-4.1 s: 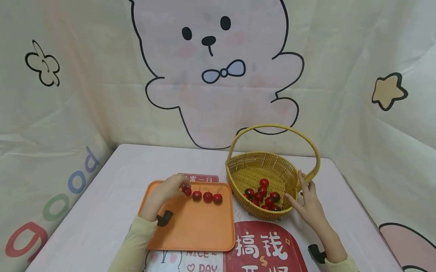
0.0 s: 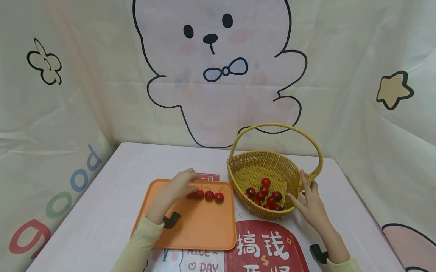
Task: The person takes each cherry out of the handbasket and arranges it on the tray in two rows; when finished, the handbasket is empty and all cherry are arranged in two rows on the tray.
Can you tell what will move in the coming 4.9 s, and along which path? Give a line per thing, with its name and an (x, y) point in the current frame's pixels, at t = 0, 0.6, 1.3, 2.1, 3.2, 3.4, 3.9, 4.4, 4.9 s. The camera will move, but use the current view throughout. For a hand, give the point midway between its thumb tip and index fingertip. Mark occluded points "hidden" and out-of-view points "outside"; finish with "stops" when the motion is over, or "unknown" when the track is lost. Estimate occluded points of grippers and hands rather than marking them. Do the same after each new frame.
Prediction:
dark red cherry: (251, 193) (251, 193) (251, 193) (251, 191) (252, 185) (253, 183) (252, 180) (240, 182) (221, 180)
left hand: (203, 185) (243, 186) (258, 188) (256, 192) (257, 189) (259, 185) (257, 182) (244, 184) (225, 182)

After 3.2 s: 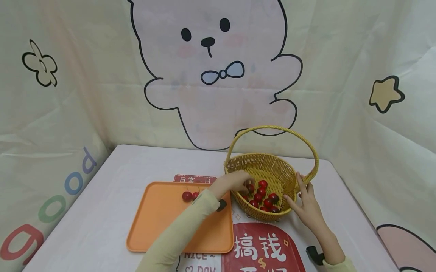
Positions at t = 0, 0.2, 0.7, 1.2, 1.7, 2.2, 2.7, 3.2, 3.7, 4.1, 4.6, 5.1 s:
dark red cherry: (249, 187) (251, 185) (249, 182) (237, 184) (219, 182) (200, 185) (187, 188) (178, 192) (176, 195) stops
left hand: (254, 191) (256, 188) (254, 185) (241, 186) (222, 185) (204, 187) (190, 190) (180, 193) stops

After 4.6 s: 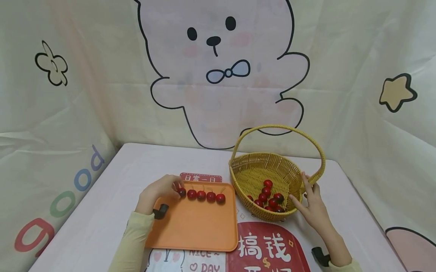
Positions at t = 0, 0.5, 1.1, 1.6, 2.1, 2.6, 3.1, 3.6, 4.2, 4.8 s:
left hand: (183, 194) (185, 194) (184, 192) (201, 184) (233, 184) (261, 185) (273, 183) stops

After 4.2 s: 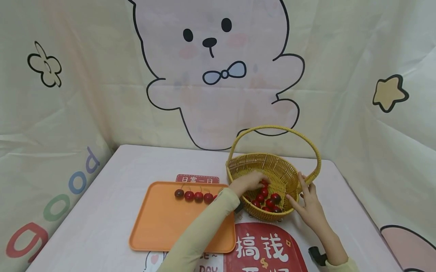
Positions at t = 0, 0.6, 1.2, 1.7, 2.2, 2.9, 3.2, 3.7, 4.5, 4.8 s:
red cherry: (264, 183) (264, 180) (263, 177) (256, 178) (244, 179) (221, 176) (207, 176) (191, 177) (173, 184) (171, 187)
left hand: (272, 186) (272, 183) (270, 177) (262, 180) (250, 180) (226, 180) (212, 179) (198, 180) (179, 188) (177, 190)

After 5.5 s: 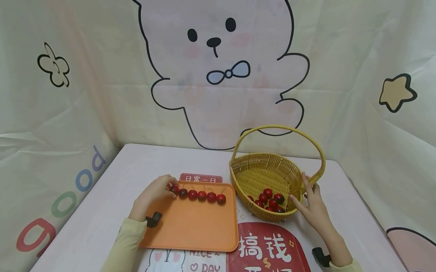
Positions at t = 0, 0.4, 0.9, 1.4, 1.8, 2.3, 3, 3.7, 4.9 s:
left hand: (179, 193) (179, 194) (179, 194) (178, 189) (181, 188) (187, 189) (200, 187) (225, 182) (258, 195)

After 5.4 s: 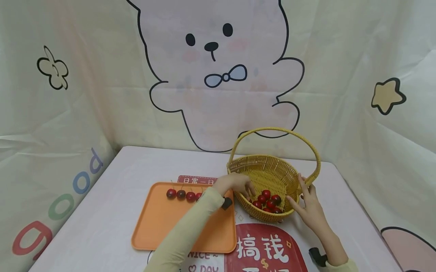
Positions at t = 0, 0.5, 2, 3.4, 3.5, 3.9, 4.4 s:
red cherry: (249, 199) (248, 199) (249, 191) (214, 179) (211, 179) (197, 181) (186, 181)
left hand: (256, 200) (255, 199) (253, 187) (216, 178) (212, 178) (199, 180) (194, 183)

